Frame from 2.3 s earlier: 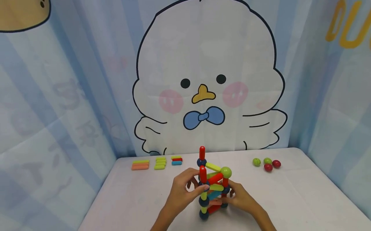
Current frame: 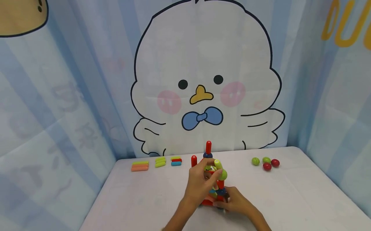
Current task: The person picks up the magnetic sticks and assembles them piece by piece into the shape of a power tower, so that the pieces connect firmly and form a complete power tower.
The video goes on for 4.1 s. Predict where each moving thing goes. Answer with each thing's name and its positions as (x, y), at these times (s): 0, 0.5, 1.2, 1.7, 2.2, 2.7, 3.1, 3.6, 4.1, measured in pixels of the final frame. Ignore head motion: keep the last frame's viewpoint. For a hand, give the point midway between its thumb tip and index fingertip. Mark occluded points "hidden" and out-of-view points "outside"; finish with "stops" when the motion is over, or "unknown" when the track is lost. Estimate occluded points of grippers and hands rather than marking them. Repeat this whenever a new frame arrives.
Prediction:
red magnetic ball: (267, 166) (267, 166) (267, 166) (267, 166) (260, 163) (221, 140) (207, 138) stops
left hand: (221, 167) (205, 167) (201, 171) stops
right hand: (215, 197) (214, 195) (240, 174) (268, 165) (260, 160) (221, 140) (209, 139) (224, 140) (252, 155)

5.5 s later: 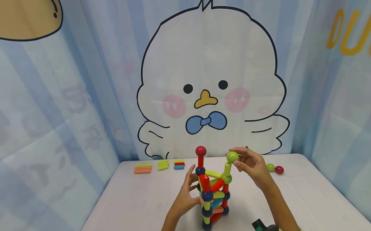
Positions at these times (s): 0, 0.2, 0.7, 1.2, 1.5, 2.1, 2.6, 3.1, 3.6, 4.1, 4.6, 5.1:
short lime green stick: (227, 169) (227, 169) (226, 168) (222, 164) (214, 158) (211, 155) stops
red magnetic ball: (201, 151) (201, 151) (198, 155) (197, 162) stops
green magnetic ball: (232, 157) (229, 158) (227, 157) (223, 154) (215, 148) (211, 145) stops
green magnetic ball: (270, 167) (270, 167) (270, 167) (270, 167) (266, 170) (246, 154) (231, 157) (228, 161) stops
left hand: (201, 174) (202, 175) (206, 184) (211, 190) (211, 186) (212, 185) (212, 186) (213, 186) (213, 188) (186, 190) (145, 174) (143, 177)
right hand: (233, 157) (230, 157) (249, 153) (268, 162) (263, 168) (244, 153) (229, 157) (225, 161) (228, 169) (227, 180) stops

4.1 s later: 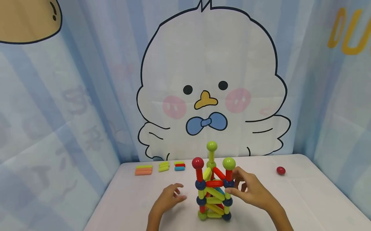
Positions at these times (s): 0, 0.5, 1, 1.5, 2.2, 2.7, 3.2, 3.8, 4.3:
red magnetic ball: (198, 163) (198, 163) (198, 163) (198, 163) (198, 163) (198, 163) (198, 163) (198, 165) (203, 176)
green magnetic ball: (212, 146) (212, 146) (212, 146) (212, 146) (212, 146) (212, 146) (212, 146) (209, 146) (201, 152)
long salmon orange stick: (143, 173) (144, 173) (143, 177) (179, 166) (206, 164) (208, 165) (207, 165) (207, 162) (203, 165)
left hand: (186, 191) (146, 176) (143, 179) (180, 168) (204, 168) (205, 167) (195, 164) (159, 171) (146, 174)
right hand: (228, 182) (227, 184) (227, 184) (227, 184) (228, 184) (228, 184) (225, 185) (221, 193) (223, 191)

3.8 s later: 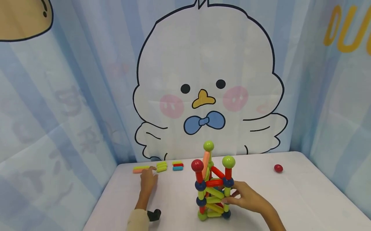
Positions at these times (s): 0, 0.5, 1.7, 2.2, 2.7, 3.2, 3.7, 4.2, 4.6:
magnetic stick tower: (213, 187) (213, 193) (207, 194) (208, 193) (207, 194) (207, 194) (207, 193) (210, 193) (213, 193)
short lime green stick: (210, 157) hidden (192, 174) (192, 174) (191, 174) (192, 174) (192, 178) (198, 186) (202, 193)
red magnetic ball: (197, 166) (202, 177) (217, 180) (216, 180) (217, 180) (217, 180) (221, 179) (226, 172) (229, 166)
green magnetic ball: (209, 146) (201, 152) (190, 162) (190, 162) (190, 163) (191, 163) (190, 167) (197, 175) (202, 181)
green magnetic ball: (228, 162) (228, 161) (218, 155) (218, 155) (218, 154) (218, 155) (214, 154) (206, 155) (200, 156)
long salmon orange stick: (206, 162) (202, 165) (203, 180) (203, 180) (203, 180) (203, 181) (206, 182) (211, 183) (216, 183)
long salmon orange stick: (140, 171) (144, 175) (202, 161) (207, 167) (206, 167) (206, 166) (205, 167) (203, 168) (201, 169)
left hand: (157, 171) (144, 175) (202, 162) (205, 167) (196, 166) (162, 172) (144, 170) (142, 174) (139, 175)
right hand: (221, 193) (222, 190) (219, 184) (219, 184) (216, 183) (216, 191) (216, 193) unknown

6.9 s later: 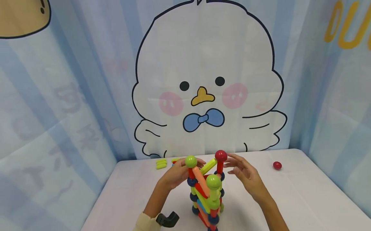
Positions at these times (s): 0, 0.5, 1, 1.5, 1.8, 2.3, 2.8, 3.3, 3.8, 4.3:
red magnetic ball: (221, 156) (219, 155) (219, 155) (225, 158) (226, 160) stops
green magnetic ball: (213, 182) (213, 182) (213, 181) (212, 182) (211, 183) (207, 185) stops
green magnetic ball: (191, 162) (191, 162) (191, 161) (196, 159) stops
short lime green stick: (162, 167) (162, 167) (162, 167) (162, 166) (162, 169) (173, 155) (199, 145) (210, 158) stops
left hand: (202, 162) (195, 173) (190, 172) (162, 167) (164, 169) (176, 156) (202, 146) (212, 158) (200, 146) (182, 157)
right hand: (229, 162) (221, 157) (219, 176) (219, 179) (220, 180) (218, 182) (217, 183) (217, 183) (218, 186) (219, 194)

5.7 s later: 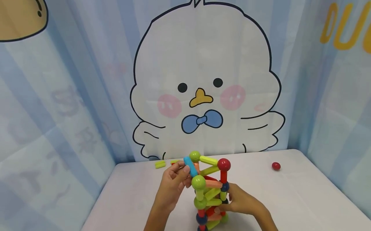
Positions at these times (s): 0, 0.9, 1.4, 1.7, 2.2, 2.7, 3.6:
magnetic stick tower: (210, 194) (210, 194) (209, 193) (209, 188) stops
short lime green stick: (199, 194) (199, 193) (197, 191) (195, 182) (195, 179) stops
green magnetic ball: (198, 183) (197, 182) (195, 179) (194, 171) (193, 168) stops
green magnetic ball: (195, 156) (194, 156) (196, 153) (201, 149) stops
long salmon orange stick: (213, 184) (212, 184) (211, 182) (210, 178) stops
long salmon orange stick: (197, 168) hidden hidden (202, 163) stops
short lime green stick: (209, 160) (208, 160) (209, 159) (211, 155) stops
short blue stick: (191, 166) (196, 167) (196, 165) (197, 158) stops
short lime green stick: (161, 166) (161, 166) (161, 166) (161, 166) (160, 166) (161, 169) (179, 155)
left hand: (190, 165) (192, 166) (178, 165) (167, 168) (161, 168) (161, 167) (185, 156)

